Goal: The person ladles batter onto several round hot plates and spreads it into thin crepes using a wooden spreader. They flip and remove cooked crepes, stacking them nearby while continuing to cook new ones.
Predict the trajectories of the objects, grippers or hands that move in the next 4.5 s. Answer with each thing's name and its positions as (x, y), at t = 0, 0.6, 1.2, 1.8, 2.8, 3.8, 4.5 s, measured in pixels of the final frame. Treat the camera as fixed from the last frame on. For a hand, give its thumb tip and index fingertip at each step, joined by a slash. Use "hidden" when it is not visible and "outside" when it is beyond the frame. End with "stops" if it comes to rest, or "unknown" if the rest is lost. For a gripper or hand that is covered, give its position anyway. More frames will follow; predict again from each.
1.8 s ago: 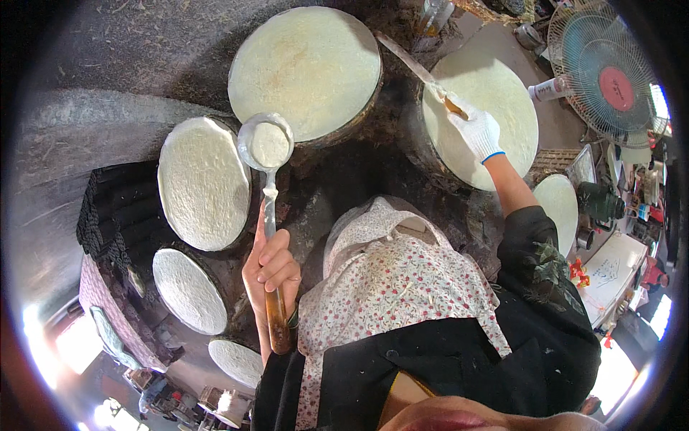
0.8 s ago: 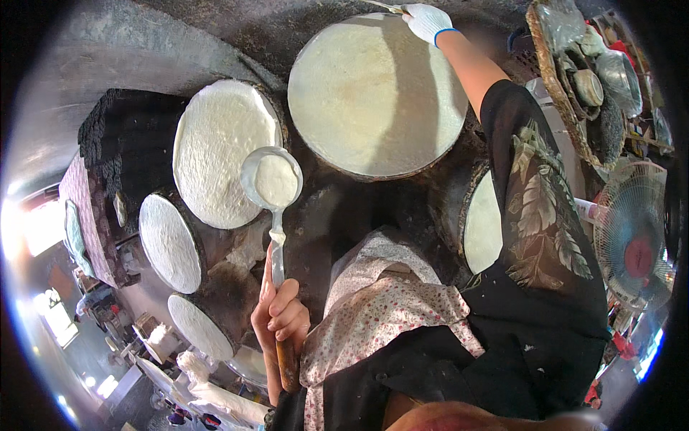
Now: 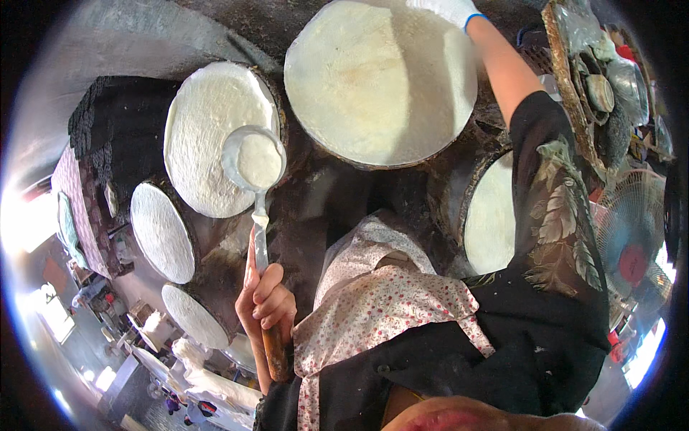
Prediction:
metal ladle with wooden handle: (259, 222) (235, 229) (177, 272) (178, 268) (181, 247) (384, 347) (346, 374)
long flat spreader with wooden handle: hidden hidden hidden (272, 32) (266, 25) hidden (506, 253)
large thin round crepe: (380, 82) (377, 81) (140, 282) (238, 114) (233, 108) (559, 364) (547, 272)
large thin round crepe: (219, 138) (219, 138) (219, 138) hidden hidden (552, 378) hidden
left hand: (249, 274)/(256, 232) (227, 273)/(233, 236) (180, 299)/(179, 274) (181, 298)/(180, 273) (182, 282)/(181, 254) (348, 367)/(345, 379) (324, 390)/(341, 387)
right hand: (414, 1)/outside outside (106, 70)/(143, 32) (290, 57)/(307, 53) (269, 49)/(281, 42) (588, 365)/(589, 361) (512, 289)/(519, 287)

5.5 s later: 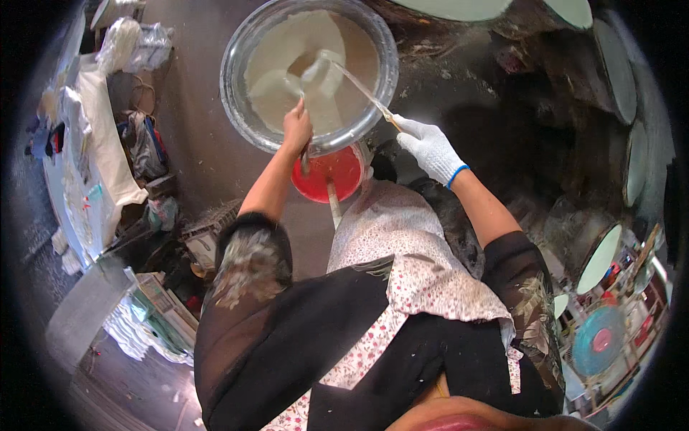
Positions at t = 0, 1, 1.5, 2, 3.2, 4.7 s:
metal ladle with wooden handle: (301, 106) (216, 43) (242, 110) (551, 15) (626, 173) (642, 134)
long flat spreader with wooden handle: (366, 92) (342, 54) (422, 12) (608, 119) (616, 200) (632, 171)
left hand: (300, 107)/(299, 93) (205, 68)/(209, 110) (233, 118)/(232, 150) (536, 2)/(544, 14) (624, 168)/(628, 174) (639, 128)/(641, 130)
right hand: (397, 135)/(392, 118) (406, 162)/(396, 107) (462, 147)/(465, 91) (574, 176)/(584, 159) (607, 193)/(604, 200) (628, 168)/(626, 174)

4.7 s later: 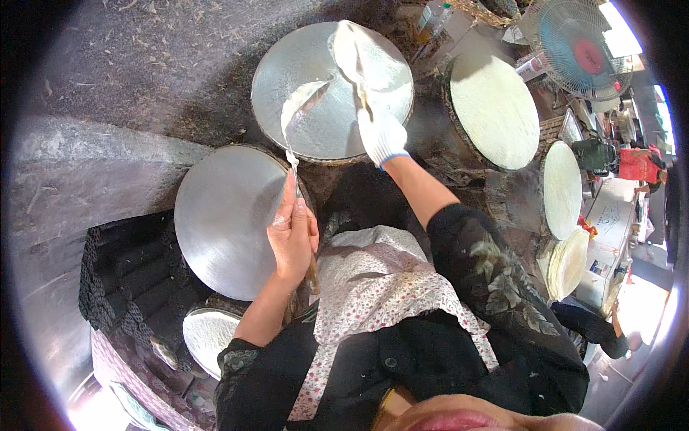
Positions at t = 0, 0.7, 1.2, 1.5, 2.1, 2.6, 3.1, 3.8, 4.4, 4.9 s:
metal ladle with wooden handle: (293, 164) (284, 176) (298, 186) (310, 187) (330, 187) (339, 196) (294, 179) (301, 180) (192, 295) (218, 292)
long flat spreader with wooden handle: (361, 86) (342, 70) (371, 67) (349, 75) (326, 83) (344, 90) (320, 54) (347, 112) (266, 138) (306, 136)
left hand: (297, 204)/(288, 174) (295, 220)/(283, 190) (315, 225)/(297, 198) (333, 223)/(311, 196) (356, 221)/(329, 199) (364, 225)/(338, 206) (321, 204)/(297, 188) (326, 204)/(304, 189) (234, 328)/(237, 275) (244, 321)/(261, 299)
right hand: (367, 114)/(371, 97) (371, 101)/(371, 82) (378, 95)/(376, 80) (371, 97)/(363, 82) (368, 94)/(356, 87) (375, 89)/(360, 81) (355, 79)/(345, 76) (403, 111)/(385, 101) (287, 175)/(278, 146) (325, 168)/(319, 141)

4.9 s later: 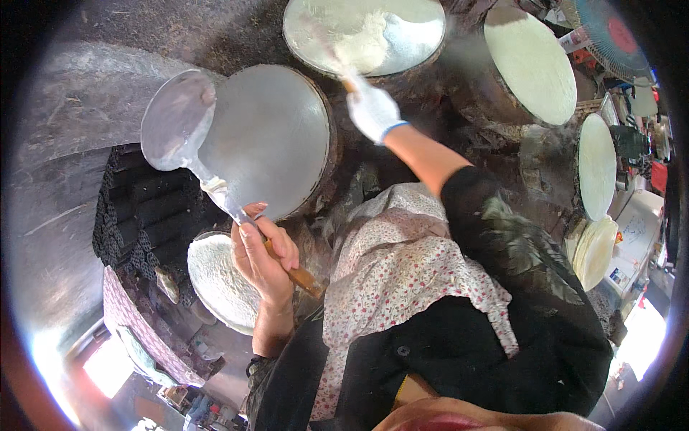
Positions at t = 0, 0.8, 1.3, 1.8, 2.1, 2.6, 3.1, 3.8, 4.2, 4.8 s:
metal ladle with wooden handle: (215, 189) (270, 142) (316, 111) (342, 91) (345, 93) (338, 43) (372, 75) (298, 131) (267, 147) (238, 110)
long flat spreader with wooden handle: (336, 62) (393, 65) (418, 44) (400, 28) (428, 44) (398, 40) (407, 64) (413, 62) (364, 89) (349, 116)
left hand: (236, 224)/(262, 205) (286, 183)/(311, 171) (337, 160)/(356, 149) (360, 134)/(377, 133) (360, 130)/(372, 127) (338, 53)/(349, 51) (374, 78)/(379, 82) (294, 156)/(309, 126) (265, 154)/(272, 141) (250, 129)/(253, 132)
right hand: (353, 95)/(349, 70) (413, 95)/(402, 70) (438, 88)/(430, 67) (436, 72)/(428, 51) (439, 91)/(438, 73) (426, 70)/(418, 61) (437, 98)/(433, 84) (443, 110)/(440, 93) (398, 141)/(400, 111) (377, 169)/(376, 143)

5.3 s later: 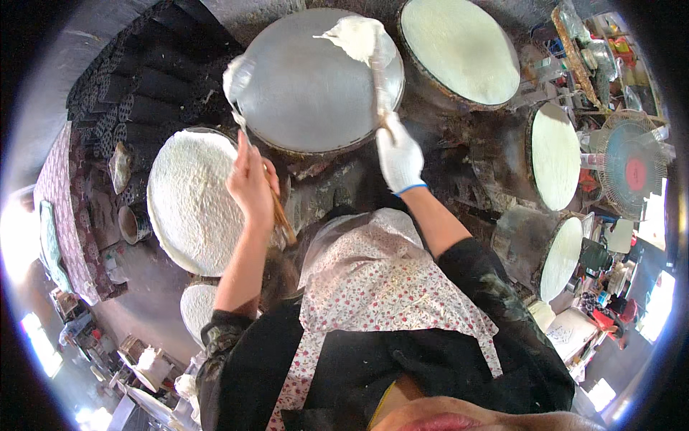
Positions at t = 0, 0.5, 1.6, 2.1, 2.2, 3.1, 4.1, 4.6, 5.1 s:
metal ladle with wooden handle: (240, 122) (255, 148) (270, 172) (295, 177) (299, 181) (316, 182) (305, 198) (256, 146) (300, 195)
long flat spreader with wooden handle: (379, 86) (347, 62) (353, 54) (324, 52) (308, 62) (328, 35) (316, 102) (338, 105) (363, 118)
left hand: (252, 150)/(244, 131) (268, 189)/(257, 161) (293, 214)/(275, 188) (324, 215)/(301, 190) (327, 214)/(303, 192) (346, 212)/(322, 193) (334, 220)/(310, 206) (282, 164)/(262, 153) (323, 222)/(306, 203)
right hand: (380, 129)/(384, 114) (363, 100)/(366, 86) (370, 75)/(365, 70) (359, 75)/(349, 71) (352, 81)/(340, 75) (353, 73)/(344, 64) (362, 94)/(348, 90) (391, 97)/(373, 88) (421, 125)/(402, 109)

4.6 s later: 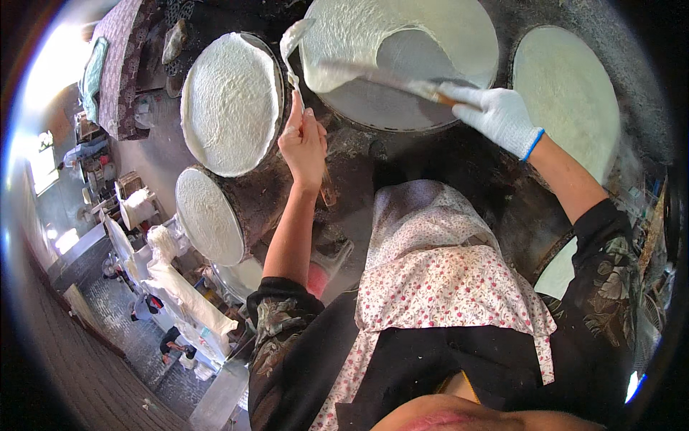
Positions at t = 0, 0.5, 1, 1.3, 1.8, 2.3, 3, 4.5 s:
metal ladle with wooden handle: (294, 82) (313, 148) (154, 190) (189, 199) (265, 199) (285, 209) (334, 227) (349, 214)
long flat spreader with wooden handle: (398, 83) (418, 109) (277, 56) (372, 95) (372, 95) (361, 103) (434, 110) (442, 73)
left hand: (309, 112)/(298, 91) (320, 183)/(314, 158) (184, 224)/(158, 195) (202, 225)/(188, 199) (262, 231)/(263, 208) (280, 242)/(282, 220) (335, 263)/(330, 237) (347, 254)/(344, 227)
right hand: (457, 109)/(446, 88) (470, 154)/(463, 127) (292, 109)/(289, 77) (355, 148)/(368, 118) (361, 148)/(377, 116) (380, 162)/(381, 139) (451, 141)/(452, 117) (447, 123)/(449, 104)

